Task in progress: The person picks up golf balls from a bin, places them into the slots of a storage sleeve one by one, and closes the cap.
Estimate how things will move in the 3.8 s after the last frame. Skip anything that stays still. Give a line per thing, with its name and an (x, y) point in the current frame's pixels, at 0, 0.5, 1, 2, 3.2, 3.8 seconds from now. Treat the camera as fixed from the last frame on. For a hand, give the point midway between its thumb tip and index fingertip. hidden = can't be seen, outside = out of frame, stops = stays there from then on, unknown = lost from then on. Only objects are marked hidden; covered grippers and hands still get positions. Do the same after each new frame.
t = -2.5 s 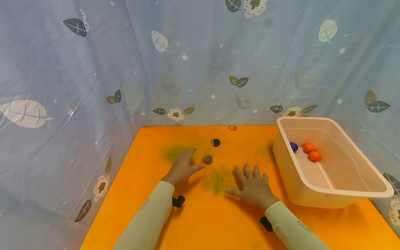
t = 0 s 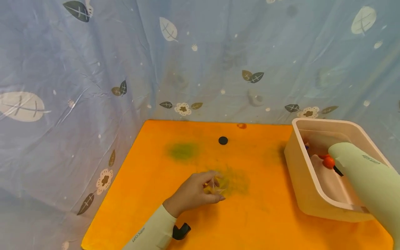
clear plastic storage sleeve: (212, 187) (213, 187) (214, 189) (216, 177) (221, 172) (221, 174)
blue golf ball: (306, 147) hidden hidden (282, 129) (220, 174) hidden
left hand: (227, 190) (227, 191) (227, 194) (222, 186) (231, 180) (229, 181)

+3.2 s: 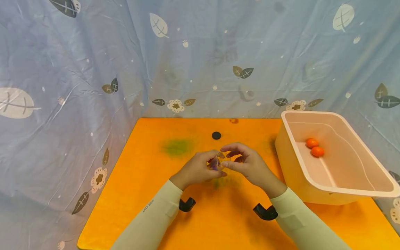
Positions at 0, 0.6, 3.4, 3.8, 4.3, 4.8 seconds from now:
orange golf ball: (317, 151) (317, 151) hidden (316, 125) (308, 111) (280, 122)
left hand: (225, 171) (223, 173) (220, 176) stops
right hand: (224, 157) (239, 141) unknown

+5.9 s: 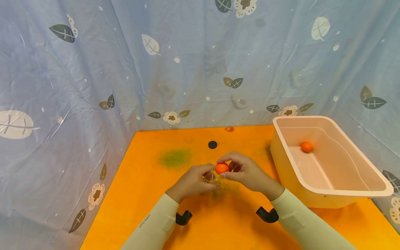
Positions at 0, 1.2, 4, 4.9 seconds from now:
orange golf ball: (222, 169) (209, 181) (203, 182) (206, 184)
orange golf ball: (307, 147) (307, 147) hidden (287, 114)
left hand: (219, 185) (216, 187) (211, 189) (218, 187)
right hand: (221, 172) (240, 147) unknown

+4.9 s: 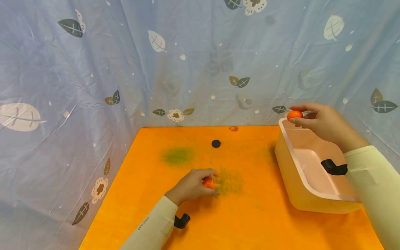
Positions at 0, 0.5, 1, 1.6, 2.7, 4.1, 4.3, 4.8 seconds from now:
clear plastic storage sleeve: (209, 183) (211, 182) (212, 182) (211, 182) (202, 184) (187, 180) (190, 180) (196, 178)
orange golf ball: (209, 183) (211, 182) (211, 183) (210, 182) (198, 185) (182, 184) (184, 183) (192, 180)
orange golf ball: (295, 116) (260, 138) (234, 163) (222, 175) (206, 181) (191, 178) (193, 178) (199, 176)
black round cap: (216, 144) (216, 144) (216, 144) (216, 144) (216, 144) (217, 141) (220, 140) (225, 142)
left hand: (221, 187) (223, 188) (224, 188) (222, 189) (211, 191) (195, 189) (199, 188) (203, 187)
right hand: (292, 115) (259, 139) (233, 165) (221, 178) (228, 149) (217, 143) (219, 142) (224, 144)

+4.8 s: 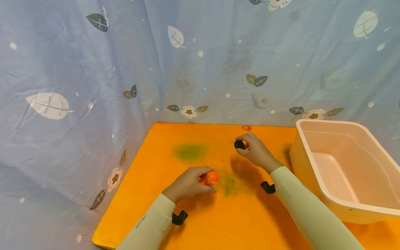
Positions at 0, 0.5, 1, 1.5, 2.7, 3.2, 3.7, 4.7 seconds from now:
clear plastic storage sleeve: (208, 179) (218, 177) (223, 176) (224, 178) (229, 171) stops
orange golf ball: (203, 181) (213, 179) (218, 179) (219, 180) hidden hidden (231, 174) (231, 173)
orange golf ball: (211, 178) (221, 176) (225, 176) (226, 178) (229, 169) stops
black round cap: (239, 144) (237, 160) (234, 172) (233, 175) (232, 162) stops
left hand: (214, 188) (227, 185) (231, 186) (231, 187) (238, 173) (241, 167) (233, 159) (232, 160)
right hand: (237, 146) (235, 161) (232, 175) (232, 178) (240, 167) (250, 166) (245, 160) (237, 161)

